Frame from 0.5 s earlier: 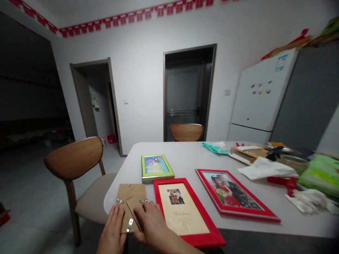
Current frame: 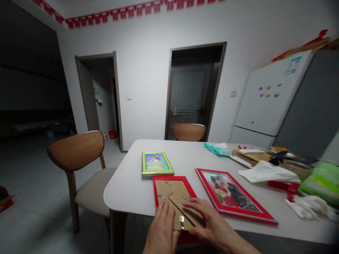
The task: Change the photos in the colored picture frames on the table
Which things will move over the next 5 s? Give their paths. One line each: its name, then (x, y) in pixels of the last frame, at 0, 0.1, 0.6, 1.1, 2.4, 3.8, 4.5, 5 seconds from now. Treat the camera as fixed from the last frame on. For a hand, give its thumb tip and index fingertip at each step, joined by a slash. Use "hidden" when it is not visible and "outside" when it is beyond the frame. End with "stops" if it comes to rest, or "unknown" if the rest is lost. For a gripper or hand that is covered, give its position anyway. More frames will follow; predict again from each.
red picture frame: (179, 207) (179, 207) (173, 205) (168, 200) (169, 202) (170, 201) (228, 181) (227, 187)
large brown backing board with stand: (175, 203) (177, 204) (170, 202) (166, 199) (167, 199) (169, 200) hidden hidden
left hand: (172, 230)/(175, 210) (180, 233)/(180, 212) (172, 249)/(169, 215) (161, 237)/(162, 221) (162, 238)/(159, 208) (169, 231)/(177, 219) (212, 196)/(203, 179) (199, 196)/(191, 181)
right hand: (190, 230)/(182, 206) (195, 230)/(187, 206) (179, 215)/(174, 206) (172, 239)/(168, 227) (156, 197)/(154, 200) (189, 179)/(185, 181) (234, 178)/(229, 171) (230, 181)/(226, 174)

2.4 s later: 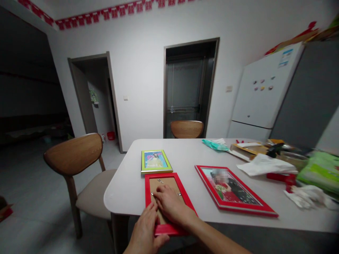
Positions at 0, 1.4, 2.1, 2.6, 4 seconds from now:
red picture frame: (169, 202) (170, 201) (226, 177) (227, 183) (231, 184)
purple couple photo with cream insert sheet: hidden hidden (226, 176) (225, 181) (231, 182)
green picture frame: (156, 161) (156, 161) (156, 161) (156, 161) (171, 202)
left hand: (165, 238)/(160, 208) (171, 231)/(178, 218) (212, 192)/(203, 176) (199, 194)/(191, 179) (152, 199)/(146, 184)
right hand: (157, 197)/(155, 200) (188, 177)/(185, 179) (234, 173)/(228, 167) (230, 176)/(225, 169) (159, 242)/(148, 218)

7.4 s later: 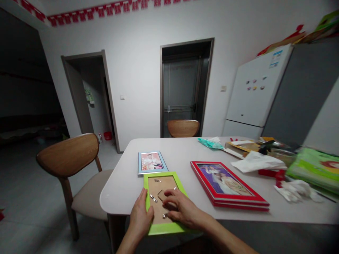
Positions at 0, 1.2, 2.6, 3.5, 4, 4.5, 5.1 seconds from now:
green picture frame: (167, 202) (175, 203) stops
medium brown backing board with stand: (166, 200) (134, 199) (127, 199) stops
yellow dress photo with cream insert sheet: hidden (171, 200) (149, 199) (149, 199) (149, 198) (158, 180) (181, 191)
left hand: (149, 207)/(146, 189) (124, 194)/(123, 195) (135, 212)/(134, 200) (149, 226)/(151, 204) (156, 224)/(157, 202) (150, 193)/(149, 182) (160, 203)/(154, 189)
right hand: (171, 216)/(165, 206) (186, 194)/(183, 185) (190, 190)/(188, 183) (180, 192)/(177, 183) (164, 198)/(159, 184) (166, 178)/(169, 166) (190, 184)/(182, 175)

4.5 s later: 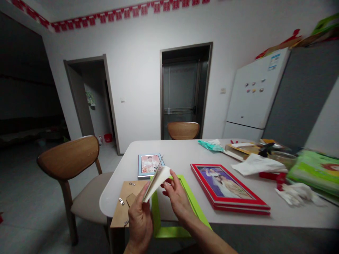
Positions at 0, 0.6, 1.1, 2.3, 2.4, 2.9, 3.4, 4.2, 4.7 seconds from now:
green picture frame: (177, 206) (177, 206) (177, 206) (177, 206) (177, 206) (170, 202) (166, 200) stops
medium brown backing board with stand: (129, 202) (129, 202) (129, 202) (137, 196) (145, 196) (170, 201) (165, 198) (166, 198) (162, 198)
yellow dress photo with cream insert sheet: (157, 183) (180, 194) (174, 199) (171, 192) (171, 192) hidden hidden hidden hidden
left hand: (149, 196)/(149, 184) (159, 206)/(153, 191) (169, 241)/(166, 210) (131, 216)/(132, 201) (144, 216)/(145, 201) (171, 231)/(168, 214) (162, 233)/(163, 218) (163, 234)/(159, 208) (162, 235)/(159, 208)
right hand: (165, 180)/(169, 169) (189, 187)/(181, 177) (182, 190)/(175, 184) (152, 211)/(144, 196) (167, 210)/(157, 197) (186, 213)/(177, 205) (173, 227)/(167, 221) (179, 195)/(177, 200) (157, 198)/(157, 203)

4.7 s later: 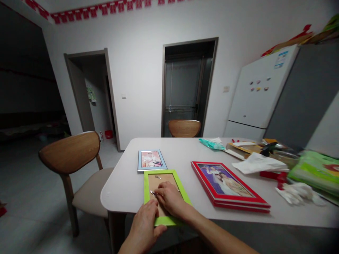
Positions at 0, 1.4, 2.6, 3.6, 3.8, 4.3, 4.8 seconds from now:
green picture frame: (166, 196) (166, 201) (207, 170) (228, 180) stops
yellow dress photo with cream insert sheet: hidden hidden (206, 168) (227, 178) stops
light blue picture frame: (151, 160) (151, 160) (151, 160) (152, 159) (154, 163) (164, 188) (155, 180)
pink portrait photo with cream insert sheet: (151, 159) (151, 159) (151, 159) (152, 158) (154, 163) (164, 185) hidden
left hand: (162, 229)/(159, 203) (165, 238)/(160, 207) (194, 182)/(185, 170) (149, 188)/(148, 177) (152, 190)/(151, 178) (173, 216)/(176, 197) (144, 193)/(137, 181)
right hand: (158, 193)/(158, 198) (162, 176)/(161, 177) (221, 170)/(216, 162) (157, 172)/(153, 166) (161, 179)/(156, 174) (187, 187)/(183, 182) (163, 194)/(160, 185)

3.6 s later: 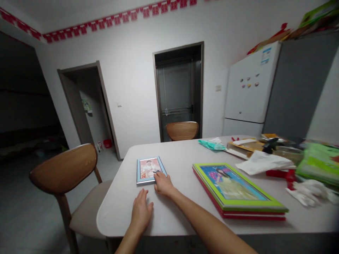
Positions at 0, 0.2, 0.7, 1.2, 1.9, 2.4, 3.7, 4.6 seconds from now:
light blue picture frame: (150, 169) (152, 174) (165, 204) (154, 196) (161, 205) (160, 206) (161, 208) (161, 201)
small brown backing board with stand: hidden hidden hidden (154, 195) (161, 204) (160, 204) (160, 206) (160, 200)
pink portrait photo with cream insert sheet: (150, 169) (153, 173) (165, 200) hidden hidden hidden hidden hidden
left hand: (150, 203)/(147, 190) (152, 206)/(151, 191) (178, 238)/(178, 212) (142, 213)/(134, 199) (154, 237)/(151, 214) (155, 241)/(155, 231) (155, 243)/(155, 219) (157, 235)/(156, 220)
right hand: (156, 184)/(153, 177) (162, 191)/(157, 186) (190, 200)/(185, 193) (163, 211)/(160, 200) (170, 221)/(162, 212) (160, 219)/(158, 219) (161, 186)/(157, 183) (170, 212)/(169, 204)

